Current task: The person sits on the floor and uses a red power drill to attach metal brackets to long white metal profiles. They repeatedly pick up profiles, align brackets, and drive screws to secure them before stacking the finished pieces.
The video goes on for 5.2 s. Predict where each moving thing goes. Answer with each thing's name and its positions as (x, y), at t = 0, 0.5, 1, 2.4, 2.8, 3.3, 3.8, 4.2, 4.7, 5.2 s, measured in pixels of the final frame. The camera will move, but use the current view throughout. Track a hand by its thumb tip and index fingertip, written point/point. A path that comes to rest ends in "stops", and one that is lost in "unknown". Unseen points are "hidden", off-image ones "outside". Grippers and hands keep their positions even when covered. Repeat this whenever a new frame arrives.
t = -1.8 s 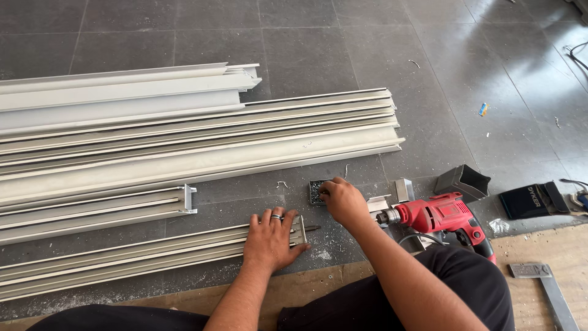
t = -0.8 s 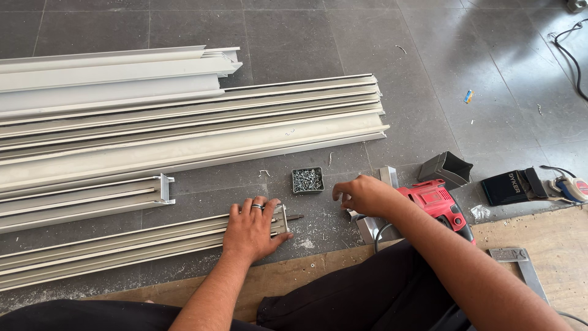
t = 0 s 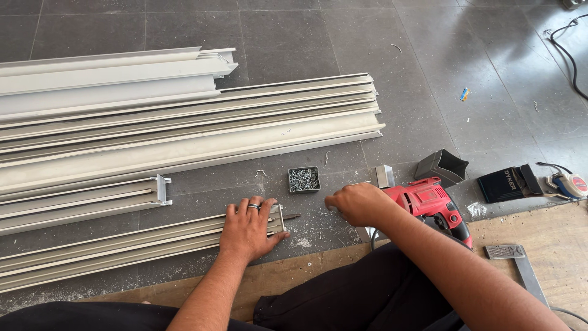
red power drill: (425, 201) (425, 201) (417, 196) (274, 191) (264, 194) (249, 204) (225, 210) (232, 209) (228, 213) (220, 208)
right hand: (345, 213)/(331, 206) (450, 184)/(460, 186) (436, 171)/(433, 201) (311, 211)/(300, 174) (303, 215)/(294, 178) (316, 226)/(283, 193) (312, 221)/(271, 201) (314, 219)/(274, 202) (315, 214)/(275, 206) (304, 212)/(264, 204)

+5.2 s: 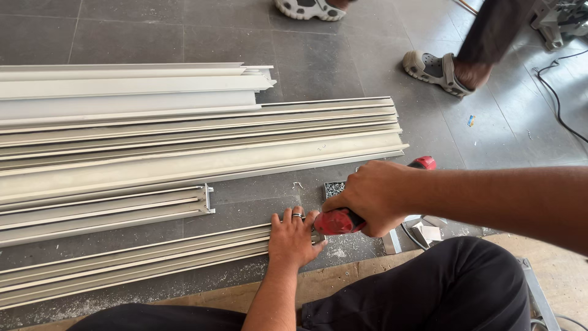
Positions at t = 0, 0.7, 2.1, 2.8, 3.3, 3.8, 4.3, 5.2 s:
red power drill: (340, 221) (422, 187) (396, 188) (393, 189) (391, 190) (389, 189) (430, 195) (372, 219)
small metal screw: hidden hidden (310, 150) (302, 152) (299, 157) (296, 160) hidden hidden
left hand: (326, 243)/(314, 210) (335, 238)/(313, 200) (305, 153)/(307, 152) (295, 152)/(299, 155) (294, 155)/(298, 158) (292, 157)/(294, 157) (329, 249)/(302, 206) (333, 247)/(303, 217)
right hand: (371, 225)/(327, 217) (428, 198)/(413, 173) (412, 193)/(395, 189) (408, 195)/(393, 192) (407, 195)/(390, 193) (409, 198)/(390, 190) (449, 210)/(429, 186) (391, 244)/(365, 200)

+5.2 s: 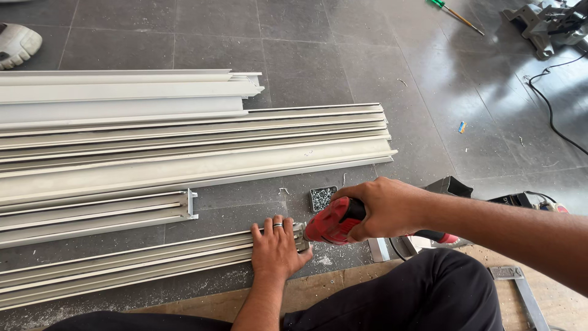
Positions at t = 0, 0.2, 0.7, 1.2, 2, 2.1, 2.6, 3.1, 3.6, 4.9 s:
red power drill: (337, 221) (335, 227) (323, 239) (319, 239) (321, 238) (322, 239) (322, 242) (326, 239) (328, 236) (456, 232)
grooved white metal profile with brackets: (153, 263) (153, 263) (153, 263) (153, 263) (153, 263) (153, 263) (153, 263) (153, 263) (153, 263) (31, 290)
left hand: (312, 251)/(284, 222) (312, 252)/(285, 223) (311, 255)/(285, 223) (310, 256)/(285, 221) (311, 256)/(287, 221) (311, 256)/(287, 221) (314, 253)/(286, 218) (313, 253)/(288, 218) (312, 250)/(289, 216) (172, 277)/(160, 230)
right hand: (352, 244)/(333, 203) (357, 249)/(336, 209) (358, 245)/(314, 230) (357, 240)/(312, 232) (357, 239)/(329, 232) (359, 239)/(327, 232) (366, 239)/(329, 237) (366, 238)/(319, 233) (363, 235)/(316, 230) (368, 234)/(368, 204)

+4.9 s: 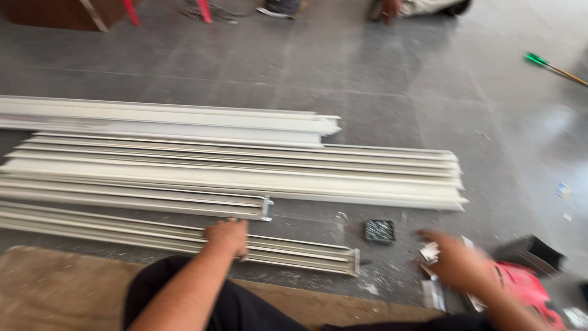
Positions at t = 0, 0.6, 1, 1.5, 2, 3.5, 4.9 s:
grooved white metal profile with brackets: (165, 237) (72, 213) (61, 194) (40, 173) (73, 173) (150, 163) (150, 163)
grooved white metal profile with brackets: (133, 197) (133, 197) (133, 197) (108, 192) (78, 185) outside outside
long cream-white metal profile: (230, 181) (230, 181) (230, 181) (230, 181) (230, 181) (229, 167) (243, 162)
left hand: (243, 260)/(242, 223) (136, 207)/(138, 225) (140, 198)/(146, 199) (178, 193)/(179, 202) (181, 192)/(168, 206) (219, 201)/(221, 207) (262, 224)/(242, 188)
right hand: (419, 270)/(424, 243) (337, 251)/(338, 216) (307, 240)/(309, 206) (255, 215)/(260, 185) (220, 224)/(237, 193) (304, 188)/(308, 183) (305, 197)/(307, 189)

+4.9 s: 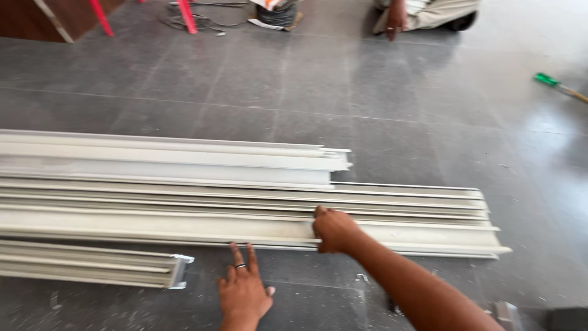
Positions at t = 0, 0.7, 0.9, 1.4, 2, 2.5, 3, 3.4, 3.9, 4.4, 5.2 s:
long cream-white metal profile: (253, 231) (288, 229) (298, 229) (309, 233) (298, 224) (166, 204) (190, 329) outside outside (224, 321) (218, 324)
small metal angle bracket: (474, 314) (474, 314) (474, 314) (474, 314) (474, 314) (474, 314) (474, 314) (474, 314) (474, 314) (448, 315) (402, 317)
left hand: (272, 289)/(245, 243) (276, 249)/(274, 210) (273, 251)/(271, 217) (269, 251)/(276, 215) (260, 241)/(279, 199) (216, 222)/(241, 176) (187, 298)/(189, 289) outside/(300, 306) outside/(307, 306) outside/(303, 303) outside/(311, 298)
right hand: (321, 251)/(322, 240) (317, 253)/(317, 238) (323, 249)/(318, 222) (339, 257)/(332, 221) (346, 248)/(334, 204) (396, 245)/(391, 198) (385, 311)/(392, 305) outside/(348, 309) outside/(389, 329) (462, 297)/(444, 281) (401, 322)/(407, 323)

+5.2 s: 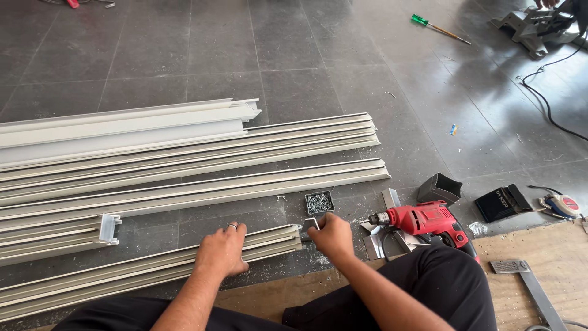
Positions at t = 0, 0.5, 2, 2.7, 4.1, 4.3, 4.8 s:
small metal angle bracket: (311, 224) (306, 249) (334, 221) (318, 229) (308, 236) stops
right hand: (312, 229)/(317, 229) (310, 253)/(316, 248) (336, 223)/(341, 221) (318, 231)/(328, 233) (309, 239)/(316, 237) (302, 241)/(309, 238) (306, 233)/(309, 230)

